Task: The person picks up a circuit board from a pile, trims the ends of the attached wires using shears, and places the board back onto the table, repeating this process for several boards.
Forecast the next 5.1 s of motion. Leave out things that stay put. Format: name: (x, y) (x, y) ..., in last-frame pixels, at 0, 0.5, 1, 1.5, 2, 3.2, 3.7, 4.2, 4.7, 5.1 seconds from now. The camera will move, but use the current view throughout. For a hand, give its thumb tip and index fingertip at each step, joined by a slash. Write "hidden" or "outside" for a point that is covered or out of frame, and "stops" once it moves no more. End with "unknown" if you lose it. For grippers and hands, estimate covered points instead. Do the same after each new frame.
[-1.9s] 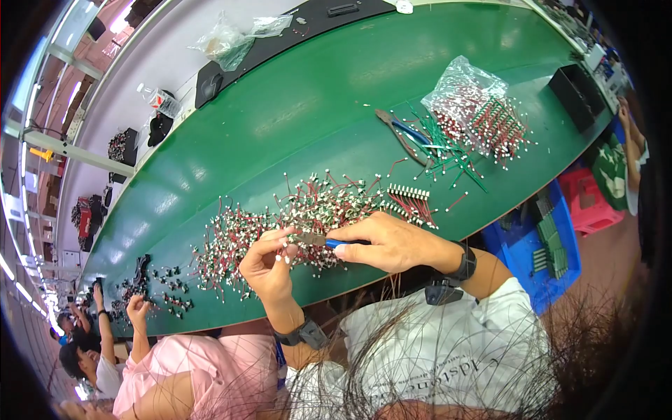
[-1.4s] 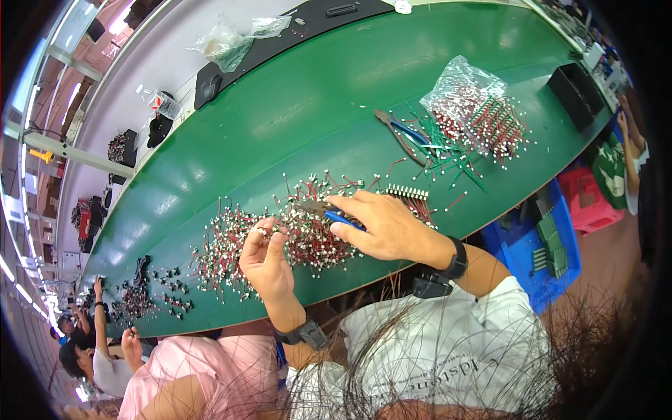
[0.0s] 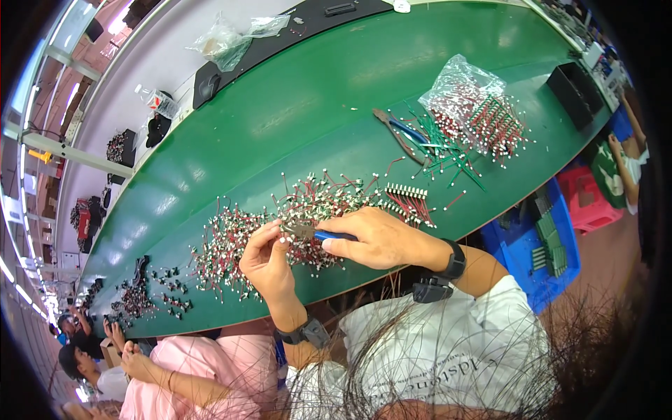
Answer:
blue-handled cutting shears: (319, 234) (316, 237) (328, 214) (320, 234) (323, 235) (442, 185) (478, 190) (488, 189) (488, 188) (451, 202)
short circuit board strip with red wires: (284, 230) (278, 229) (268, 224) (282, 228) (285, 231) hidden hidden hidden hidden hidden
circuit board strip with red wires: (406, 192) (406, 192) (406, 192) (406, 192) (406, 192) (406, 192) (421, 193) (409, 161) (410, 183) (398, 223)
left hand: (284, 236)/(273, 228) (275, 240)/(268, 230) (263, 236)/(259, 225) (284, 236)/(274, 230) (286, 238)/(277, 232) (361, 243)/(360, 235) (407, 202)/(416, 187) (409, 170)/(401, 161) (405, 189)/(395, 162) (380, 225)/(382, 190)
right hand: (329, 246)/(324, 232) (326, 241)/(316, 243) (334, 225)/(331, 198) (330, 247)/(324, 229) (334, 247)/(324, 230) (435, 206)/(429, 171) (467, 201)/(465, 176) (473, 202)/(473, 175) (472, 202)/(473, 175) (433, 221)/(427, 187)

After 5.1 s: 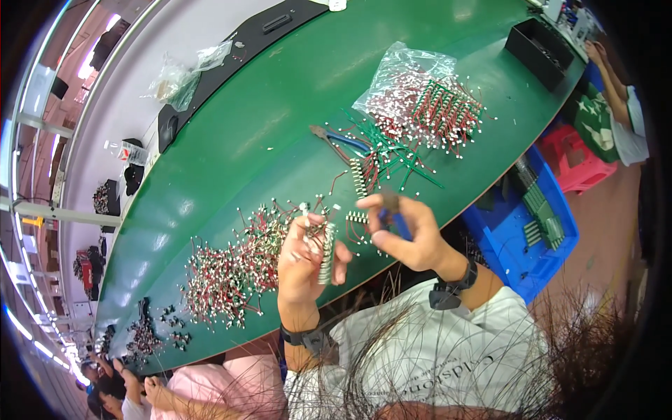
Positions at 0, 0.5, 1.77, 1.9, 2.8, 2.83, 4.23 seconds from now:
blue-handled cutting shears: (394, 214) (330, 250) (285, 282) (288, 280) (291, 288) (291, 288) (289, 273)
circuit board strip with red wires: (327, 252) (297, 278) (250, 294) (249, 295) (241, 298) (241, 298) (247, 284)
left hand: (311, 256)/(317, 216) (258, 286)/(288, 256) (261, 289)/(253, 285) (262, 289)/(253, 288) (255, 296)/(248, 292) (254, 296)/(247, 291) (258, 283)/(248, 280)
right hand: (376, 238)/(363, 205) (315, 272)/(312, 257) (292, 291)/(295, 279) (295, 287)/(295, 279) (291, 285)/(295, 297) (291, 285)/(294, 296) (299, 283)/(292, 266)

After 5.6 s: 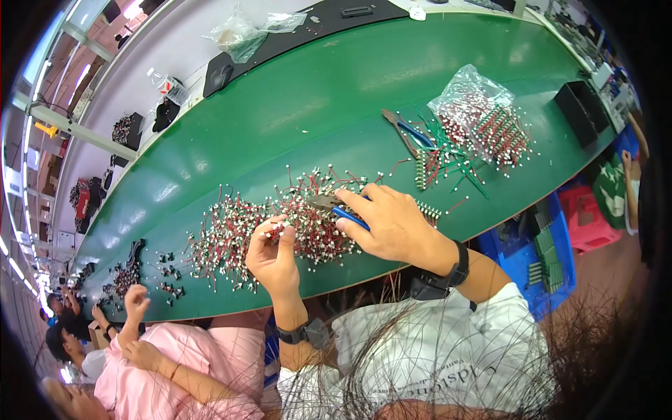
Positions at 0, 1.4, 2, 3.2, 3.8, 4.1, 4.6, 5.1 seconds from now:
blue-handled cutting shears: (338, 210) (334, 231) (333, 232) (331, 227) (337, 207) (326, 222) (331, 206) (326, 223)
right hand: (344, 224)/(344, 193) (347, 243)/(337, 224) (345, 240)/(334, 226) (342, 239)/(335, 221) (344, 221)/(340, 198) (336, 234)/(331, 218) (339, 221)/(334, 196) (336, 234)/(331, 221)

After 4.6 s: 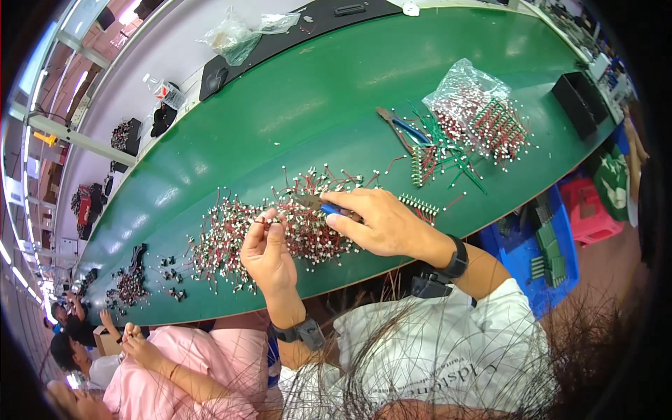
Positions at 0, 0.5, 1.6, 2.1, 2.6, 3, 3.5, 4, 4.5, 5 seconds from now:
blue-handled cutting shears: (326, 207) (320, 224) (320, 221) (311, 232) (311, 220) (310, 213) (328, 204) (322, 213) (327, 214) (339, 211)
circuit board strip with red wires: (268, 220) (281, 224) (278, 218) hidden hidden hidden (274, 211) (287, 210) (284, 207) (281, 205)
left hand: (276, 226)/(267, 217) (284, 227)/(274, 221) (281, 226)/(271, 219) (274, 221)/(269, 211) (308, 158)/(302, 149) (311, 156)/(304, 147) (277, 220)/(267, 211) (284, 223)/(277, 214) (287, 214)/(278, 206) (282, 211)/(275, 205)
right hand: (333, 222)/(328, 196) (330, 235)/(326, 222) (331, 231)/(325, 214) (318, 244)/(321, 238) (320, 228)/(322, 232) (316, 224)/(314, 210) (338, 218)/(338, 192) (332, 228)/(331, 197) (336, 225)/(328, 193) (351, 219)/(343, 193)

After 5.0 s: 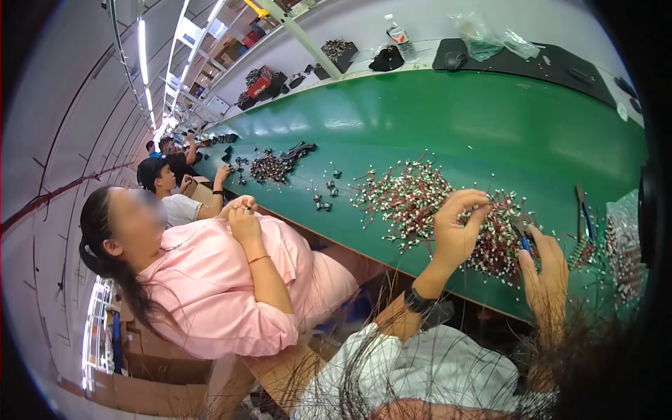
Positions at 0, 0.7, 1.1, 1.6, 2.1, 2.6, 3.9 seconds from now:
blue-handled cutting shears: (524, 240) (517, 255) (517, 257) (504, 257) (534, 232) (593, 308) (583, 310)
circuit board strip with red wires: (487, 202) (498, 224) (498, 229) (483, 228) hidden hidden hidden
left hand: (483, 207)/(484, 198) (496, 229)/(498, 220) (496, 234)/(499, 226) (475, 228)/(475, 218) (481, 208)/(464, 184) (512, 273)/(517, 263) (540, 268)/(539, 254)
right hand: (527, 253)/(534, 229) (524, 264)/(525, 246) (525, 268)/(522, 252) (510, 265)/(502, 256) (536, 245)/(546, 221) (585, 303)/(595, 295) (575, 303)/(590, 296)

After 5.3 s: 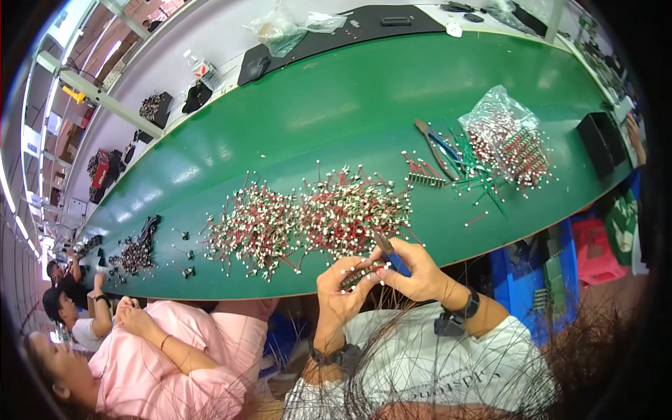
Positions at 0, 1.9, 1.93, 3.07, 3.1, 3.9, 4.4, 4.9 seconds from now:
blue-handled cutting shears: (391, 255) (384, 267) (386, 268) (433, 241) (431, 242) (430, 263) (443, 264) (429, 249)
circuit board strip with red wires: (360, 275) (342, 271) (344, 272) (347, 262) (344, 261) (391, 245) (410, 252) (357, 248)
left hand: (373, 273)/(365, 262) (343, 269)/(344, 263) (345, 270)/(346, 264) (364, 265)/(354, 260) (363, 264)/(354, 259) (397, 253)/(393, 243) (409, 259)/(407, 250) (367, 255)/(358, 246)
right hand: (379, 274)/(374, 256) (395, 275)/(386, 263) (397, 276)/(387, 264) (436, 255)/(435, 230) (435, 256)/(435, 230) (437, 277)/(430, 256) (451, 275)/(439, 258) (435, 262)/(423, 250)

